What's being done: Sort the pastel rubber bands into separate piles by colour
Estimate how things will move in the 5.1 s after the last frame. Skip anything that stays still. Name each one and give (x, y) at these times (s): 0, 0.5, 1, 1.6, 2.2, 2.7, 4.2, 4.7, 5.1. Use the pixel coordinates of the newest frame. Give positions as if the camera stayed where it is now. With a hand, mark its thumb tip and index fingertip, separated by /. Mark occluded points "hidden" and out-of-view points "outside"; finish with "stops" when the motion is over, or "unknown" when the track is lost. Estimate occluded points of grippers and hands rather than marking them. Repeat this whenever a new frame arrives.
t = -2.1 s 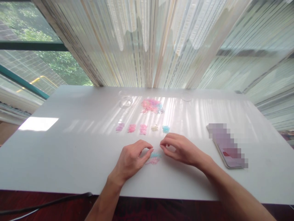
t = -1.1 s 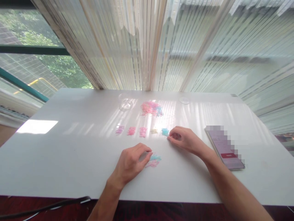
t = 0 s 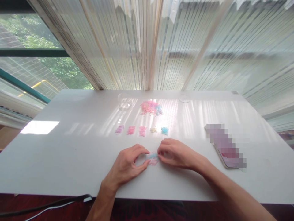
right hand: (160, 157)/(161, 159) (159, 156)/(160, 159) (158, 156)/(159, 159) (158, 156)/(158, 158) (155, 155)/(154, 157) stops

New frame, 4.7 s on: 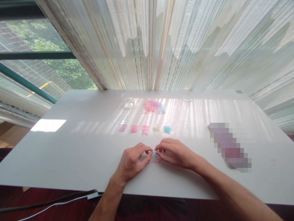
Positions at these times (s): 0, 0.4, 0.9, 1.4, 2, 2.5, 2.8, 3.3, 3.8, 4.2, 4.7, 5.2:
light blue rubber band: (154, 151) (154, 152) (154, 151) (155, 151) (169, 128) (168, 127) (168, 127) (167, 128) (167, 127) hidden hidden hidden
right hand: (157, 153)/(156, 154) (158, 153)/(157, 155) (157, 153)/(156, 154) (159, 151)/(157, 153) (173, 129)/(171, 131) (173, 129)/(170, 130) (174, 129)/(169, 128) (174, 130)/(168, 128) (175, 130)/(168, 128) (164, 151)/(163, 153) (162, 154)/(160, 156) (160, 154)/(158, 155)

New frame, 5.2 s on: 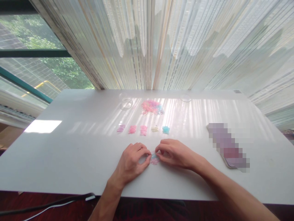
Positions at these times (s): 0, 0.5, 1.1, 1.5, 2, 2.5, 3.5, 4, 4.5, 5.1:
light blue rubber band: hidden hidden (154, 154) (153, 153) (153, 152) (152, 152) (152, 153) (154, 149) (168, 127) (167, 127)
right hand: (158, 155)/(157, 156) (158, 154)/(157, 156) (158, 154)/(158, 156) (156, 155)/(155, 155) (156, 154)/(155, 156) (155, 155)/(153, 155) (156, 153)/(155, 155) (160, 149)/(158, 151) (172, 127)/(170, 128) (171, 128)/(169, 129)

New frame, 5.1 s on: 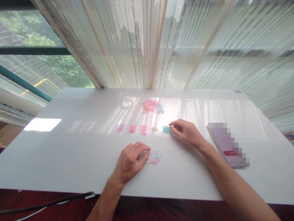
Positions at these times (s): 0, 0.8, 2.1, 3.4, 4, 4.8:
left hand: (148, 151)/(150, 152) (147, 151)/(149, 152) (146, 151)/(150, 150) (147, 161)/(147, 158) (145, 161)/(147, 161) (144, 159)/(147, 158)
right hand: (171, 128)/(169, 128) (173, 128)/(166, 126) (168, 133)/(165, 130) (158, 152)/(158, 155) (158, 155)/(155, 152) (153, 159)/(149, 158)

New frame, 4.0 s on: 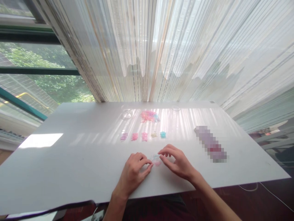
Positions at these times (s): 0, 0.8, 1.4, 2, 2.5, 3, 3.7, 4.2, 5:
pink rubber band: (154, 163) (152, 161) (144, 136) (145, 137) (145, 140) hidden hidden hidden hidden
left hand: (150, 164)/(152, 164) (149, 162)/(151, 161) (141, 138)/(143, 138) (141, 138)/(143, 138) (141, 141)/(142, 140) (150, 163)/(152, 156) (150, 159)/(152, 160) stops
right hand: (161, 156)/(158, 155) (157, 161)/(153, 161) (162, 155)/(158, 157) (162, 157)/(158, 157) (162, 155)/(159, 156) (166, 159)/(162, 156) (163, 158)/(159, 156) (159, 159)/(155, 156) (159, 158)/(156, 158)

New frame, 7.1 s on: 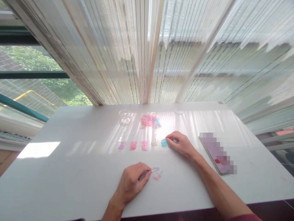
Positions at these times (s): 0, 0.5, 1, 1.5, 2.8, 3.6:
right hand: (168, 139)/(166, 140) (171, 140)/(164, 139) (172, 140)/(164, 139) (172, 152)/(167, 151) (162, 167)/(158, 168) (158, 172)/(155, 172)

